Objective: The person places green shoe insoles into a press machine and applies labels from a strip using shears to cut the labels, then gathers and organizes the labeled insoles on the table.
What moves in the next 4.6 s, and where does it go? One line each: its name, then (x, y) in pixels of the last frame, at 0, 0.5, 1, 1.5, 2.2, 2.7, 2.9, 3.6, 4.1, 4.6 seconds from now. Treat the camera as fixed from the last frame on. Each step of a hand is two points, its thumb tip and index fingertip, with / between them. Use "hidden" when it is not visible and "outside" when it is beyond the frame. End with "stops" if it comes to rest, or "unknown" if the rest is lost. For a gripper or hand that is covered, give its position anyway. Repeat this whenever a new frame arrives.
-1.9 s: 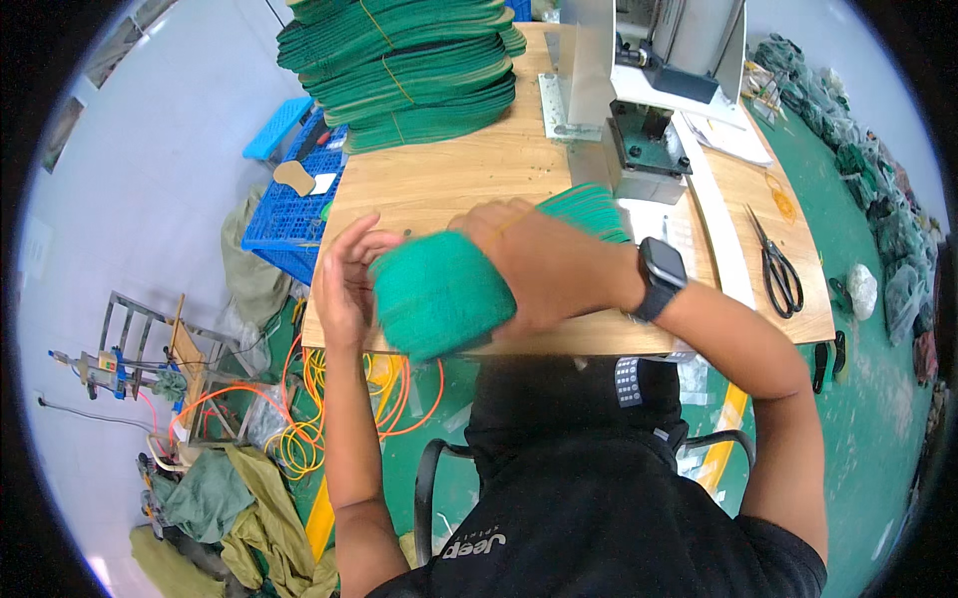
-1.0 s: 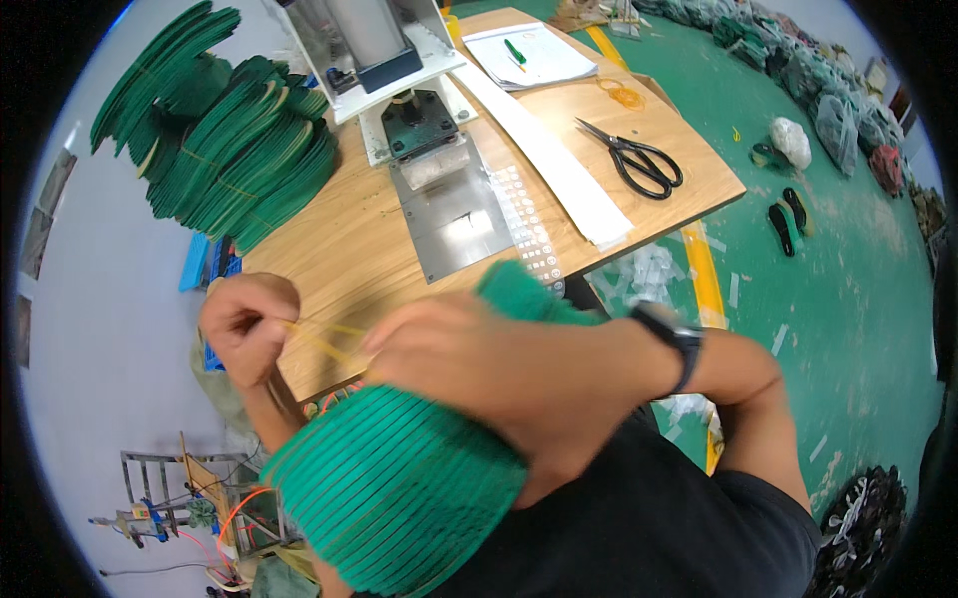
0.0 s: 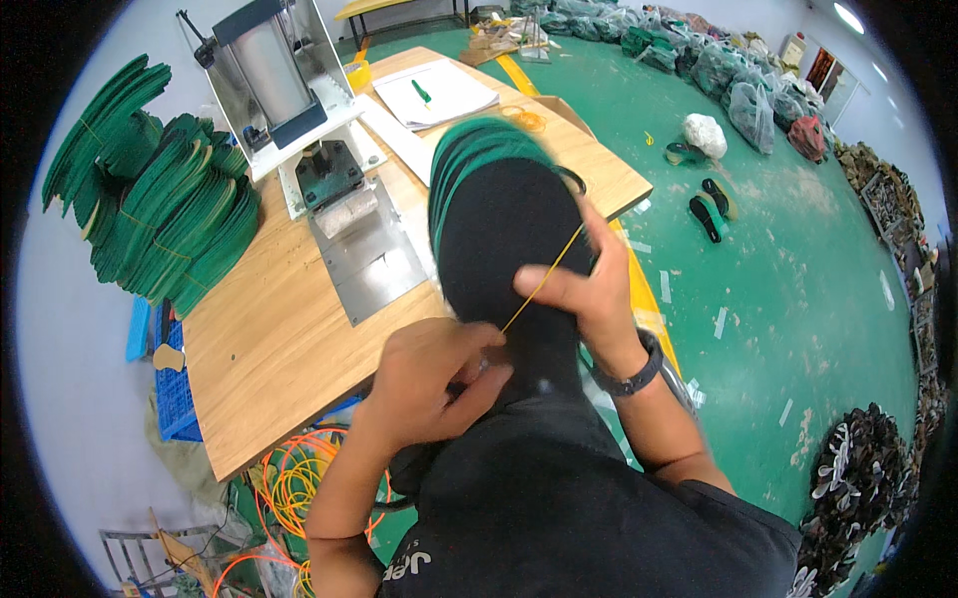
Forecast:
stack of green and black insoles: (506, 254) (476, 238) (499, 224) (556, 268) (670, 276) (648, 226) (637, 203) (585, 115) stops
yellow rubber band: (542, 280) (492, 332) (496, 257) (542, 303) (684, 229) hidden hidden hidden hidden hidden
stack of green and black insoles: (108, 132) (108, 132) (108, 132) (108, 132) (108, 132) (108, 132) (108, 132) (108, 117) (77, 223) (257, 359)
stack of green insoles with tan underside: (90, 115) (90, 115) (90, 115) (90, 115) (90, 115) (90, 115) (90, 115) (101, 108) (52, 216) (232, 325)
left hand: (501, 371)/(490, 356) (460, 354)/(447, 320) (502, 274)/(427, 198) (519, 318)/(505, 269) (340, 348)/(347, 337) (127, 252)/(118, 233) unknown
right hand: (518, 279)/(538, 190) (469, 290)/(555, 159) (532, 309)/(559, 260) (593, 294)/(552, 256) (730, 232)/(706, 225) unknown

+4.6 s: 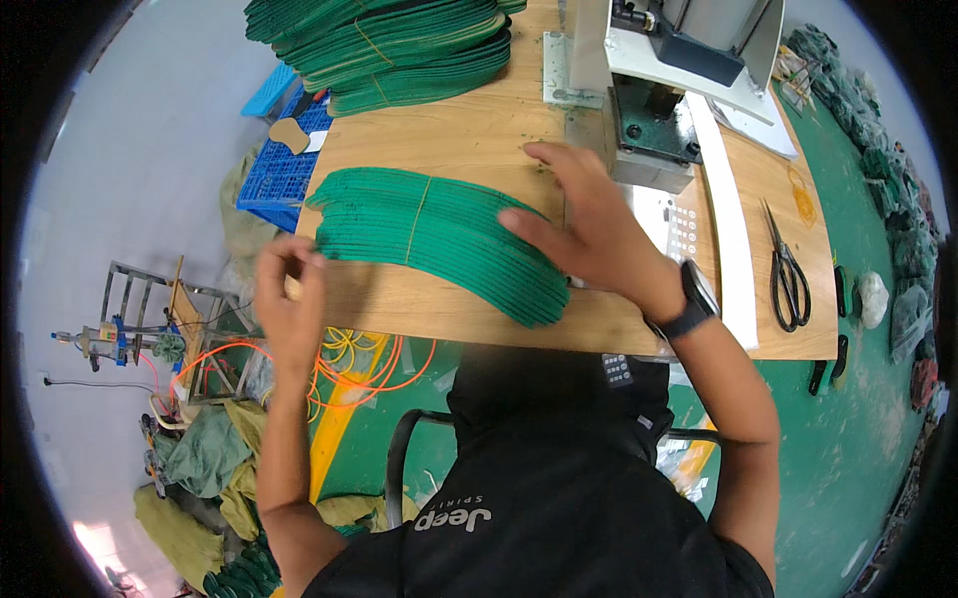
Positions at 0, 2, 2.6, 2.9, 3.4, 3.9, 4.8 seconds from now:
stack of green and black insoles: (434, 247) (485, 284) (502, 238) (514, 290) (472, 274) (483, 260) (493, 286)
right hand: (516, 225)/(535, 168) (545, 314)/(526, 243) (546, 276)/(552, 230) (513, 282)/(528, 256) (489, 331)/(470, 265) (546, 308)/(557, 232) (575, 319)/(578, 236)

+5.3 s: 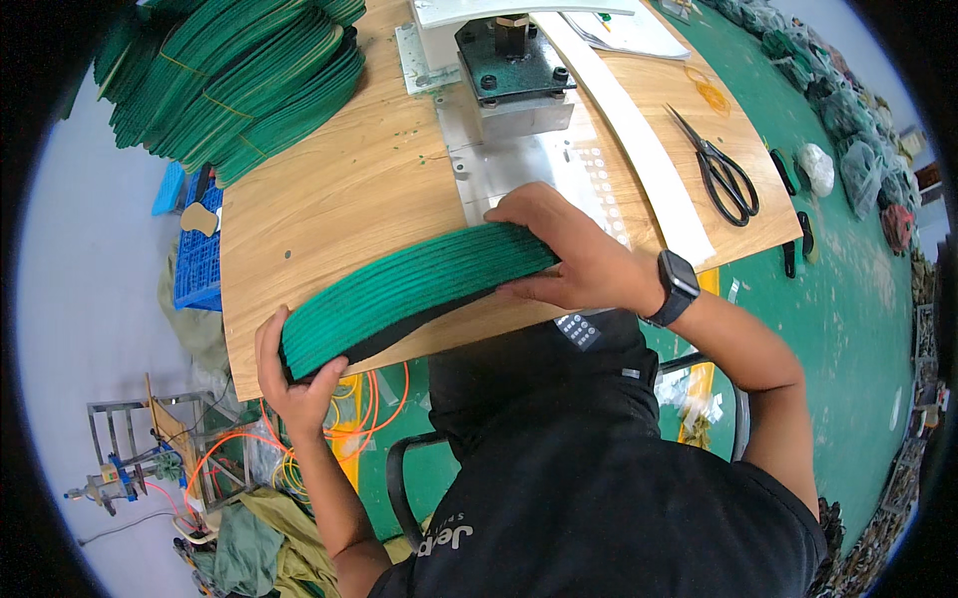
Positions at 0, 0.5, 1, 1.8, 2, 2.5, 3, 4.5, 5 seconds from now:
stack of green and black insoles: (416, 292) (418, 284) (451, 252) (443, 234) (437, 203) (429, 185) (439, 181) stops
clear strip of white labels: (602, 202) (602, 202) (602, 202) (602, 202) (602, 202) (602, 202) (613, 268) (524, 266) (559, 295)
black shears: (718, 169) (718, 169) (718, 169) (718, 169) (718, 169) (718, 169) (718, 169) (639, 344) (623, 353)
left hand: (345, 359)/(285, 307) (327, 334)/(288, 283) (313, 282)/(305, 238) (370, 315)/(296, 217) (367, 281)/(301, 187) (359, 247)/(308, 162) (451, 272)/(456, 279) (524, 261)/(510, 214) (555, 300)/(531, 223)
right hand: (512, 295)/(489, 212) (527, 283)/(514, 214) (568, 247)/(569, 172) (561, 240)/(555, 177) (543, 209)/(539, 154) (536, 180)/(549, 145) (614, 248)/(617, 231) (650, 389)/(615, 318) (631, 407)/(597, 323)

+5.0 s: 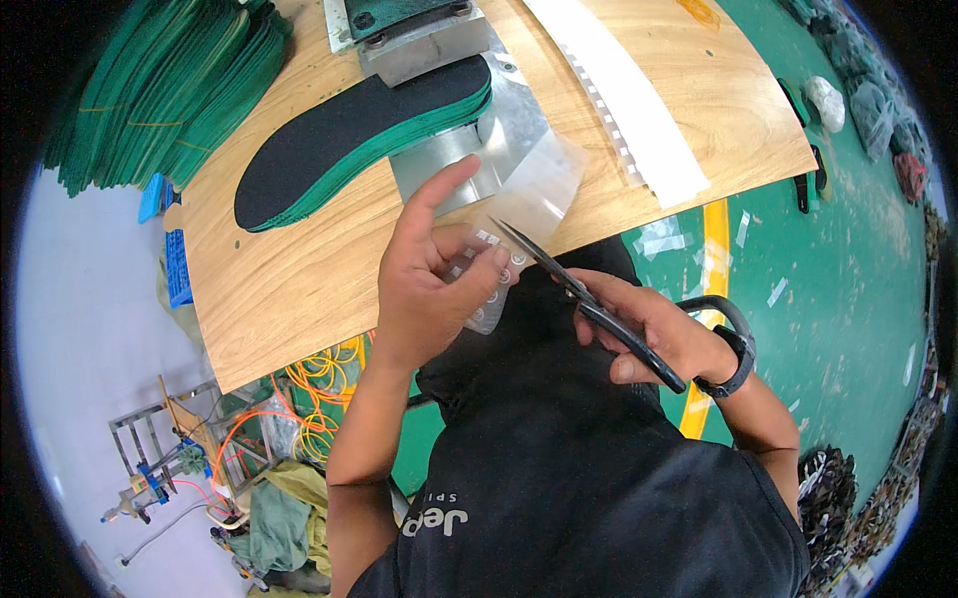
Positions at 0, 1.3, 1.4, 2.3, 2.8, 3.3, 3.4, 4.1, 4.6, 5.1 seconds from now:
stack of green and black insoles: (359, 139) (359, 139) (359, 139) (356, 122) (352, 128) (351, 135) (348, 132) (349, 129) (359, 115) (347, 128)
clear strip of white labels: (506, 247) (470, 274) (448, 265) (429, 127) (426, 134) (486, 116) (458, 135) (427, 138) (484, 114) (440, 148)
black shears: (596, 311) (690, 60) stops
left hand: (498, 255)/(462, 165) (442, 262)/(374, 159) (421, 249)/(368, 156) (396, 144)/(363, 79) (376, 146)/(360, 96) (330, 121)/(327, 117) (313, 124)/(320, 120) (357, 128)/(339, 80) (378, 143)/(354, 92) (292, 105)/(305, 112)
right hand: (601, 382)/(563, 276) (505, 304)/(511, 280) (473, 293)/(488, 286) (462, 103)/(454, 131) (468, 98)/(459, 130) (547, 98)/(523, 114) (506, 101)/(492, 120) (463, 102)/(459, 137) (549, 73)/(527, 92) (476, 106)/(467, 132)

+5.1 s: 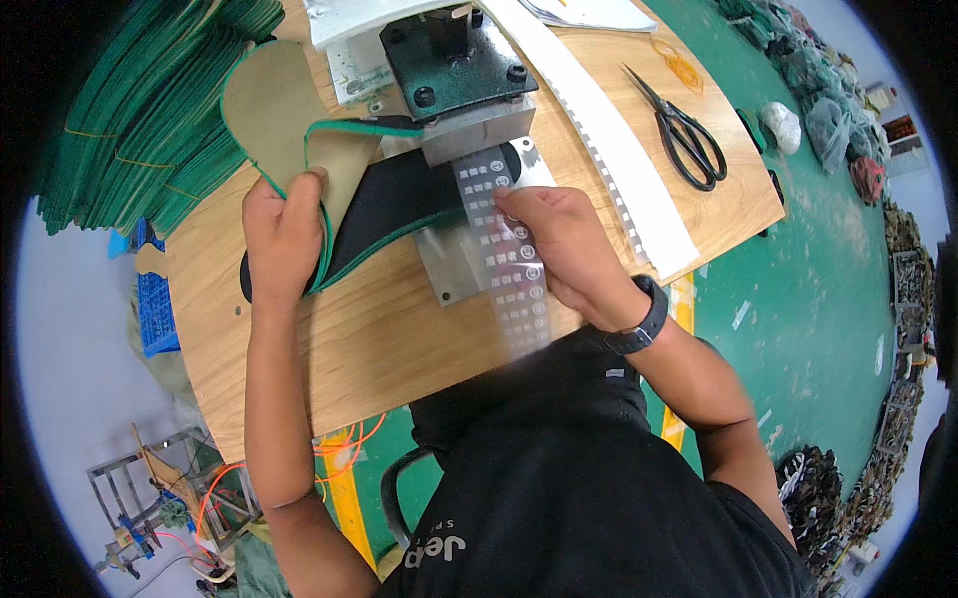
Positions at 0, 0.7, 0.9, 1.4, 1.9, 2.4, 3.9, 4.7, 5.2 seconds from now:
clear strip of white labels: (509, 254) (501, 264) (507, 262) (519, 256) (505, 262) (502, 265) (549, 255) (512, 266) (507, 264)
left hand: (316, 170)/(327, 178) (408, 219)/(377, 166) (409, 228)/(379, 163) (330, 174)/(335, 170) (332, 175)/(333, 163) (397, 219)/(374, 176) (371, 209)/(359, 181) (347, 191)/(336, 175) (390, 231)/(361, 161)
right hand: (505, 189)/(496, 214) (497, 182)/(487, 220) (500, 181)/(488, 216) (520, 186)/(509, 205) (492, 189)/(489, 218) (501, 190)/(494, 212) (548, 183)/(539, 199) (491, 191)/(491, 224) (503, 198)/(499, 224)

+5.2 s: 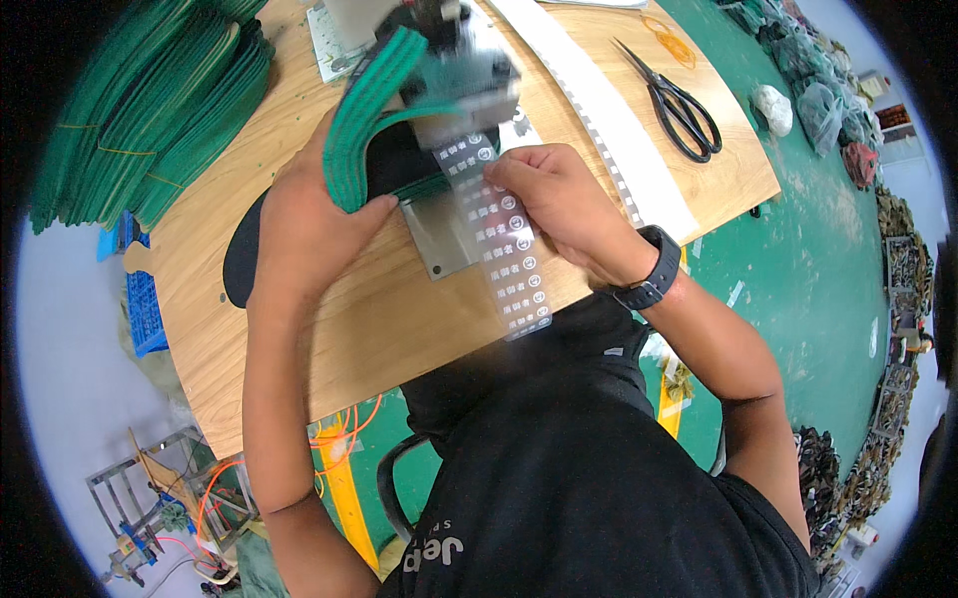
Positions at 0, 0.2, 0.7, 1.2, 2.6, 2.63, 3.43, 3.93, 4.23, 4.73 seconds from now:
stack of green and black insoles: (362, 172) (354, 178) (348, 186) (365, 175) (366, 177) (364, 170) (338, 188) (346, 193) (359, 179) (347, 186)
clear strip of white labels: (501, 236) (543, 238) (502, 230) (497, 244) (496, 245) (504, 245) (490, 245) (494, 252) (500, 257) (523, 251)
left hand: (378, 204)/(347, 134) (348, 174)/(336, 154) (308, 164)/(302, 152) (376, 199)/(345, 123) (374, 206)/(335, 115) (375, 205)/(332, 115) (309, 173)/(294, 156) (335, 187)/(302, 153) (362, 218)/(312, 122) (331, 205)/(310, 150)
right hand: (496, 167)/(493, 195) (538, 152)/(528, 176) (484, 162)/(486, 188) (485, 164)/(489, 199) (494, 171)/(498, 205) (496, 171)/(500, 205) (481, 174)/(498, 205) (480, 171)/(494, 203) (488, 177)/(498, 203) (538, 157)/(525, 177)

